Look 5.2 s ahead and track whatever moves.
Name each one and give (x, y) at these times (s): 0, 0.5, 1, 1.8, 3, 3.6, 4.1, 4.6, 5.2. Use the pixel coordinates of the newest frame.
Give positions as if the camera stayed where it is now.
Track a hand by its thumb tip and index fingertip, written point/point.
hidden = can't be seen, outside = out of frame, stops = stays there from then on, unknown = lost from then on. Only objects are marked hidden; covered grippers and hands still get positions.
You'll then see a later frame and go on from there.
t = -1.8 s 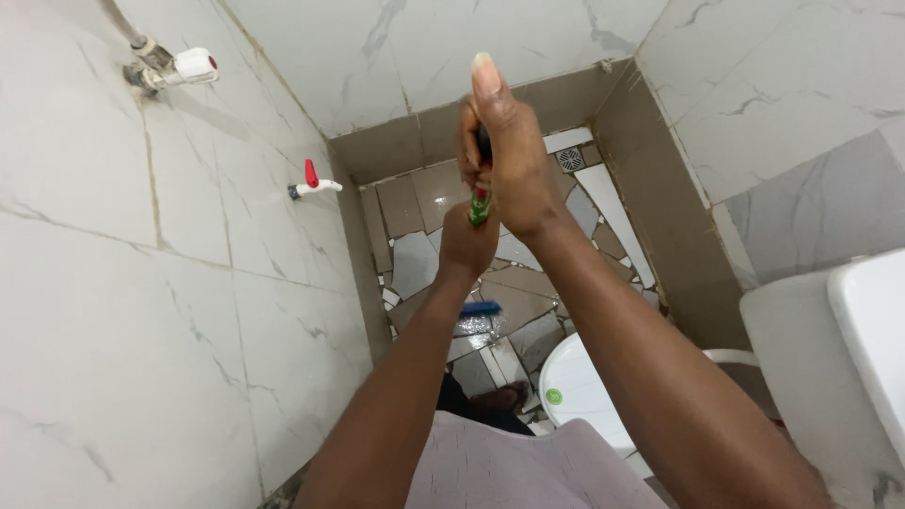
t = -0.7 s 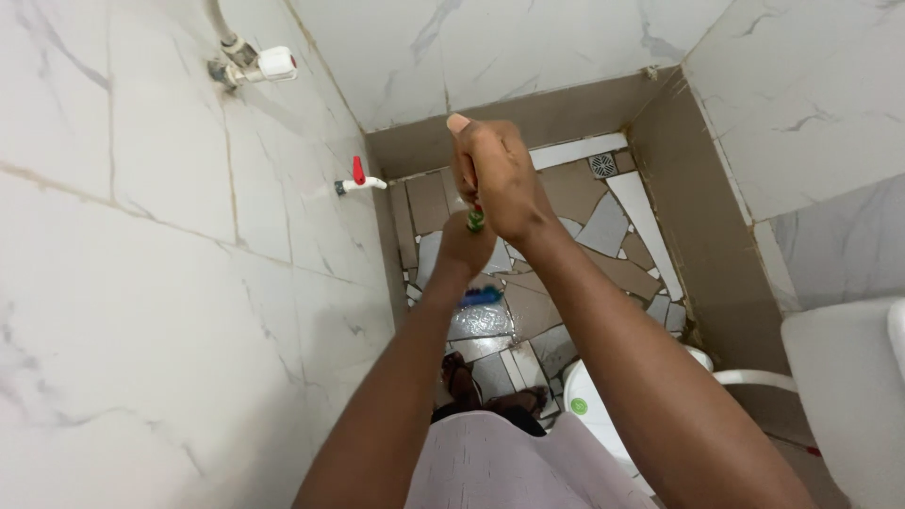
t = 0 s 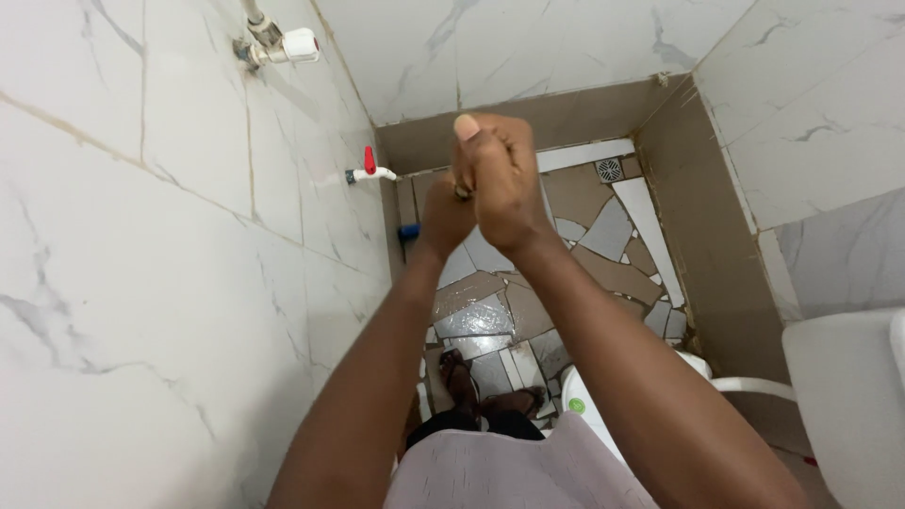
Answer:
long-handled broom with green handle and blue head: (462, 191) (473, 198) (473, 209) (471, 211) (543, 208) (555, 252) (585, 293) (595, 259) (607, 322)
left hand: (488, 187)/(479, 194) (495, 193)/(488, 196) (488, 199)/(485, 224) (500, 200)/(494, 193) (552, 198)/(545, 207) (564, 246)/(554, 256) (584, 283)/(570, 305) (606, 261)/(592, 254) (607, 316)/(583, 328)
right hand: (471, 126)/(483, 180) (473, 130)/(491, 179) (453, 105)/(478, 156) (479, 171)/(500, 209) (581, 142)/(584, 197) (584, 183)/(594, 233) (641, 207)/(642, 266) (650, 220)/(643, 269) (688, 249)/(676, 301)

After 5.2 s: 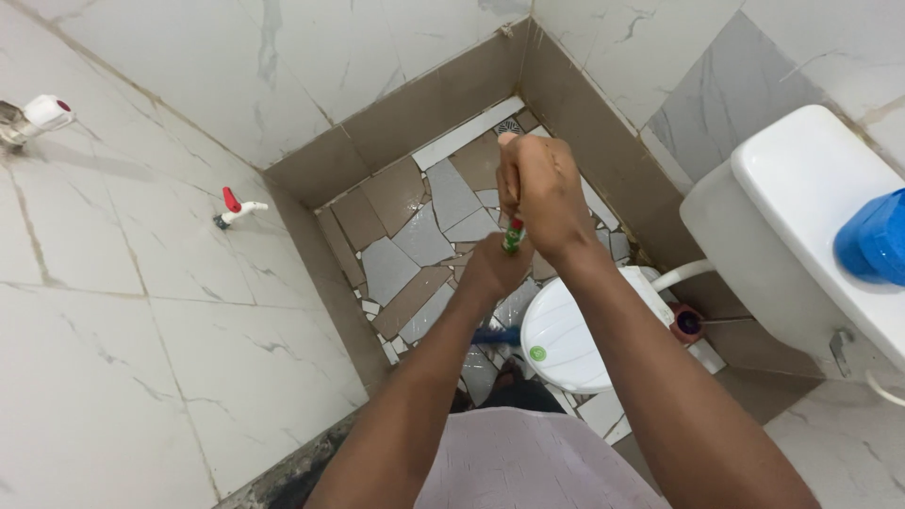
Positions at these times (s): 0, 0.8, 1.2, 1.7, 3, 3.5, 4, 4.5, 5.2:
long-handled broom with green handle and blue head: (512, 242) (521, 248) (523, 273) (527, 339) (566, 424) (604, 475) outside outside outside
left hand: (531, 240)/(518, 261) (537, 246)/(531, 242) (540, 275)/(529, 280) (543, 342)/(524, 353) (582, 422)/(556, 425) (607, 475)/(588, 466) outside/(584, 506) outside outside
right hand: (513, 139)/(526, 192) (542, 202)/(546, 248) (546, 218)/(548, 262) (559, 263)/(555, 311) (644, 369)/(618, 421) (724, 488)/outside outside outside outside

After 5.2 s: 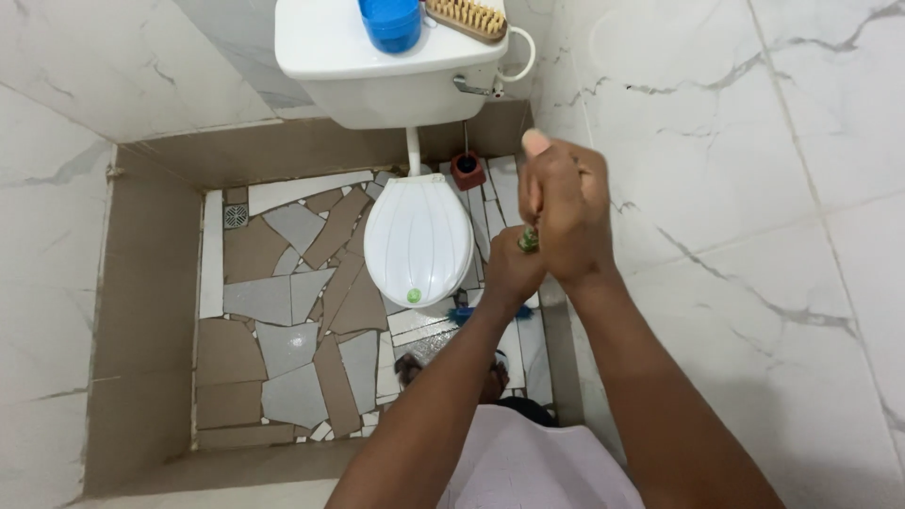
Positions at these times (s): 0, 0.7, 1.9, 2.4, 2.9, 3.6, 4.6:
long-handled broom with green handle and blue head: (529, 240) (558, 95) (509, 61) (514, 72) (532, 28) (516, 52) (560, 79)
left hand: (561, 244)/(544, 259) (589, 107)/(576, 125) (539, 95)/(523, 113) (550, 103)/(526, 130) (569, 60)/(554, 82) (548, 80)/(541, 101) (584, 103)/(573, 104)
right hand: (541, 142)/(551, 208) outside/(606, 36) outside outside/(538, 0) outside outside outside/(595, 37)

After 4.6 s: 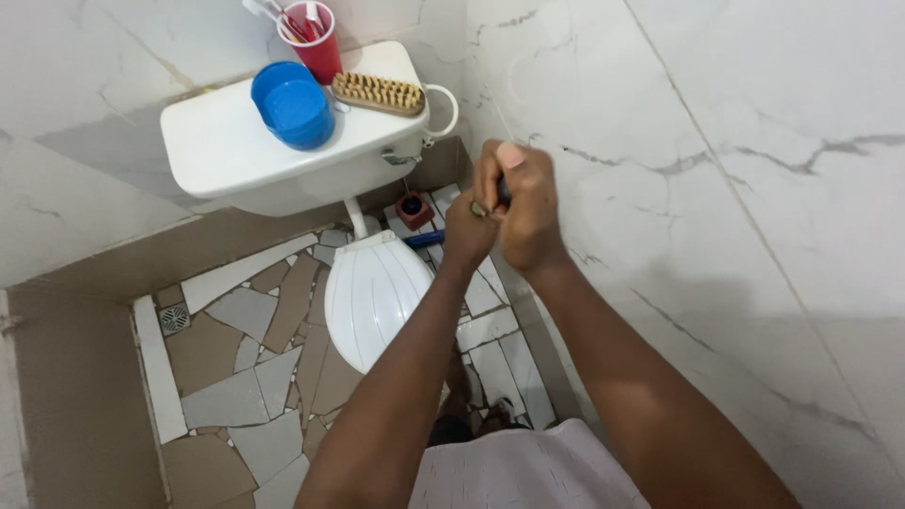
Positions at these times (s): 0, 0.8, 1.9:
long-handled broom with green handle and blue head: (478, 209) (558, 281) (569, 296)
left hand: (508, 201)/(498, 199) (580, 259)/(563, 282) (583, 279)/(572, 284)
right hand: (518, 144)/(500, 200) (605, 219)/(592, 272) (636, 259)/(616, 305)

